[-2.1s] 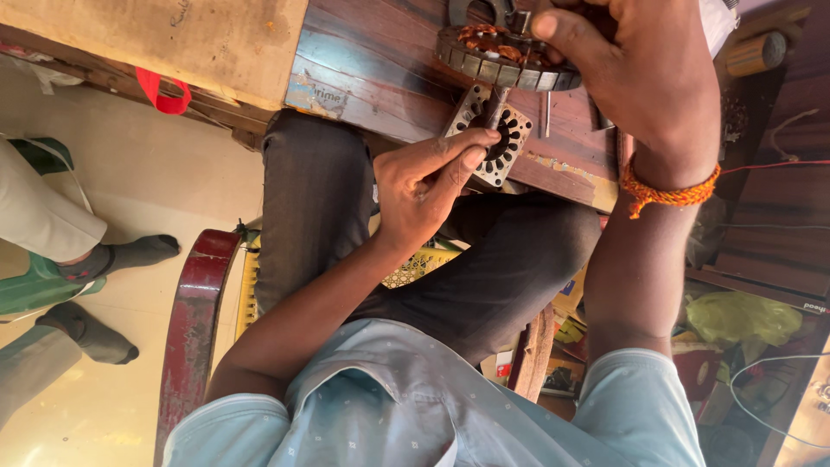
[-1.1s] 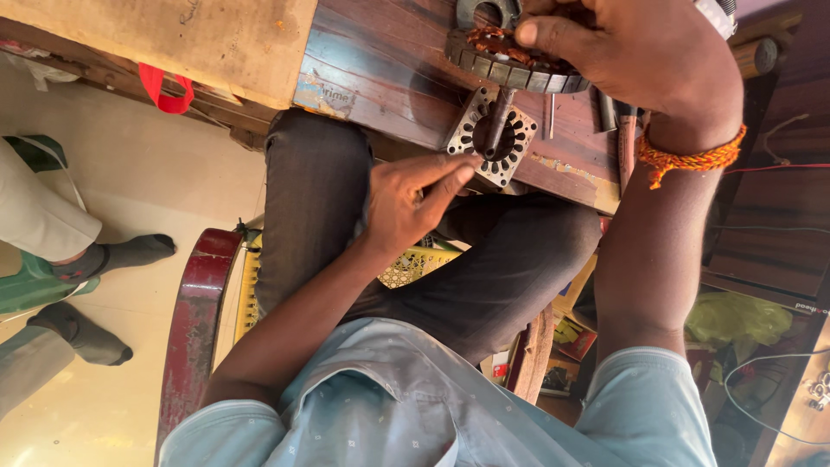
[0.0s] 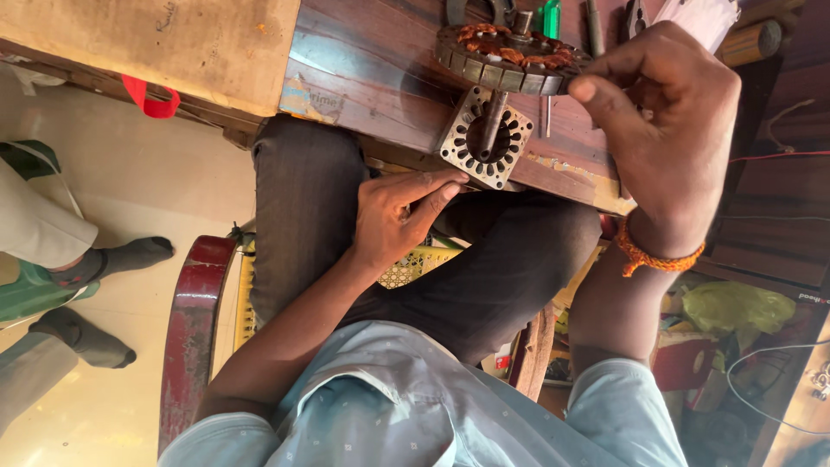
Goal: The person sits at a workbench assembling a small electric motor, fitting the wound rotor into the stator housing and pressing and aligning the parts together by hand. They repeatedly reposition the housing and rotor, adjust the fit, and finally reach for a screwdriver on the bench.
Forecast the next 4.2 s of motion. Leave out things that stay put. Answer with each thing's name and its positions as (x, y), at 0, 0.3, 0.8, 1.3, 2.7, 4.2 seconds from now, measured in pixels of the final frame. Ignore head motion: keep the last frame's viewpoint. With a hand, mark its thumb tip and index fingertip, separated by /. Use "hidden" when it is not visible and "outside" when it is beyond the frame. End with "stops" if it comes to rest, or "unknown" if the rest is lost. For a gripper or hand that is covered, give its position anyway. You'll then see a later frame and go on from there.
left hand: (453, 188)/(459, 172) (452, 189)/(458, 173) (455, 192)/(461, 179) (460, 201)/(465, 188) (455, 221)/(458, 211) (347, 198)/(414, 159)
right hand: (575, 80)/(593, 75) (565, 44)/(582, 44) (571, 19)/(576, 19) (541, 11)/(567, 13) (525, 106)/(547, 57) (475, 198)/(486, 179)

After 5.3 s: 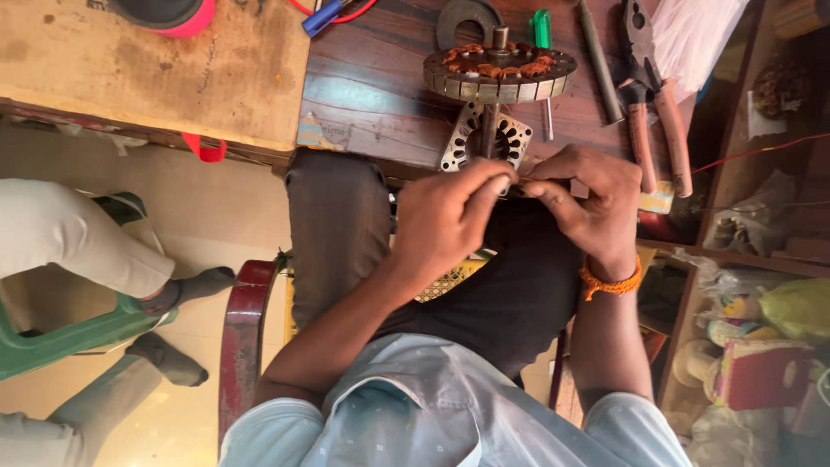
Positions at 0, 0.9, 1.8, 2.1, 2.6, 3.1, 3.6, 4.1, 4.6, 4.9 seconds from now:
round copper-wound rotor with shaft: (499, 71) (499, 71) (508, 78) (510, 78) (518, 76) (517, 79) (487, 82) (502, 80) stops
left hand: (514, 172)/(515, 155) (476, 155)/(483, 140) (519, 117)/(519, 48) (508, 110)/(514, 56) (505, 105)/(513, 64) (533, 40)/(501, 23) (497, 63)/(507, 57) (496, 74)/(512, 66) stops
right hand: (527, 177)/(537, 171) (610, 84)/(610, 94) (552, 138)/(554, 145) (596, 19)/(589, 56) outside/(644, 36) unknown

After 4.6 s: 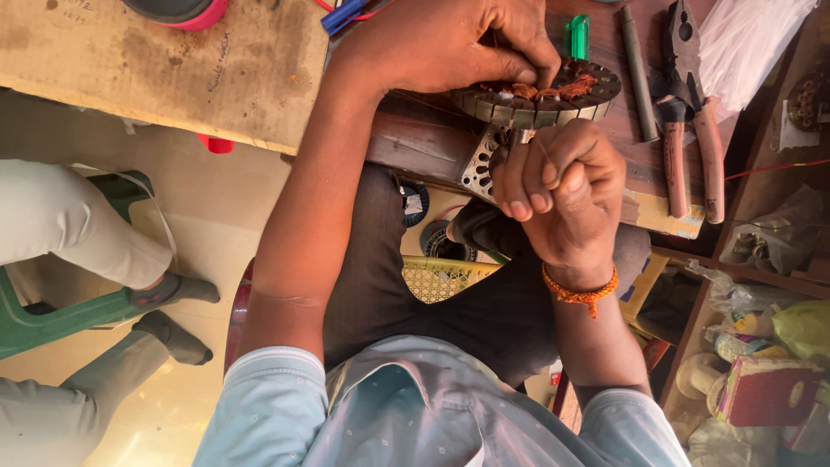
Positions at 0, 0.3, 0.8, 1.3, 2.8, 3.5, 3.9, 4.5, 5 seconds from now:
round copper-wound rotor with shaft: (537, 95) (533, 96) (530, 97) (533, 57) (554, 95) stops
left hand: (527, 86)/(544, 78) (525, 89)/(544, 77) (511, 92)/(529, 79) (323, 182)/(362, 122) (518, 93)/(510, 85) (554, 89)/(559, 90) (541, 98)/(541, 87) (516, 93)/(529, 81) (546, 100)/(545, 87)
right hand: (584, 178)/(557, 190) (567, 184)/(546, 192) (550, 203)/(535, 203) (457, 243)/(466, 235) (617, 173)/(583, 183) (631, 194)/(587, 186) (633, 199)/(587, 189) (639, 209)/(585, 195) (641, 215)/(586, 197)

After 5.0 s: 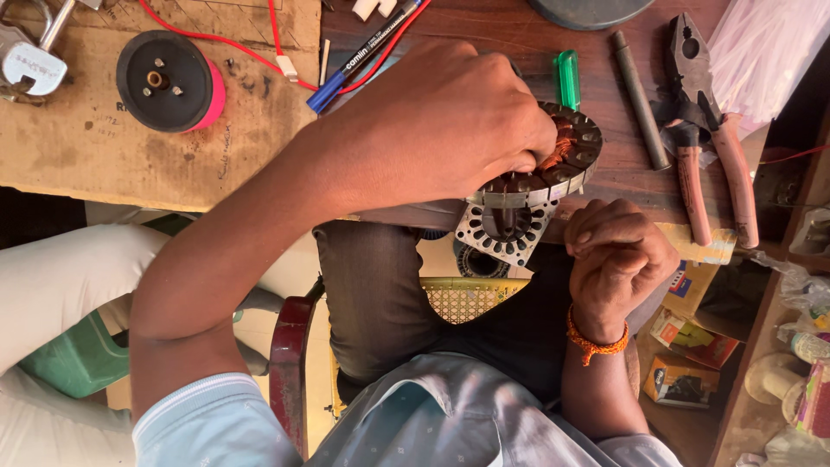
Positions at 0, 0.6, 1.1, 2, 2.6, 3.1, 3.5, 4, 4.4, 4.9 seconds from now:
round copper-wound rotor with shaft: (532, 156) (532, 155) (534, 156) (531, 154) (532, 152) (531, 155) (520, 157) (517, 169) (526, 152) (525, 149)
left hand: (520, 165)/(517, 152) (515, 153)/(489, 146) (512, 150)/(499, 144) (500, 159)/(493, 151) (506, 155)/(506, 149) (521, 151)/(519, 148) (531, 147)/(535, 121) (516, 245)/(534, 167) (506, 192)/(520, 146) (513, 188)/(514, 147)
right hand: (636, 268)/(587, 239) (641, 282)/(588, 247) (638, 299)/(588, 257) (645, 309)/(583, 261) (653, 318)/(586, 266) (626, 287)/(578, 252) (530, 209)/(550, 203) (517, 210)/(529, 213) (576, 226)/(561, 233) (586, 195)/(595, 186)

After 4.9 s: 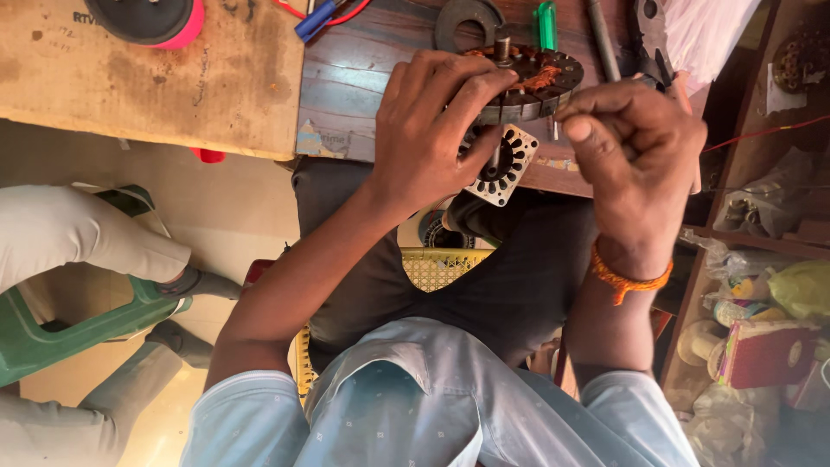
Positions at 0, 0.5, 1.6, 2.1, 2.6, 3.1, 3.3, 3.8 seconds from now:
left hand: (498, 126)/(506, 74) (529, 60)/(522, 9) (506, 150)/(500, 76) (497, 130)/(507, 73) (505, 123)/(508, 74) (525, 65)/(529, 13) (513, 67)/(529, 56) (496, 81)/(512, 65)
right hand: (570, 119)/(576, 118) (556, 6)/(578, 8) (541, 163)/(539, 156) (576, 110)/(578, 113) (579, 96)/(580, 100) (544, 16)/(555, 10) (543, 63)/(558, 55) (502, 134)/(517, 129)

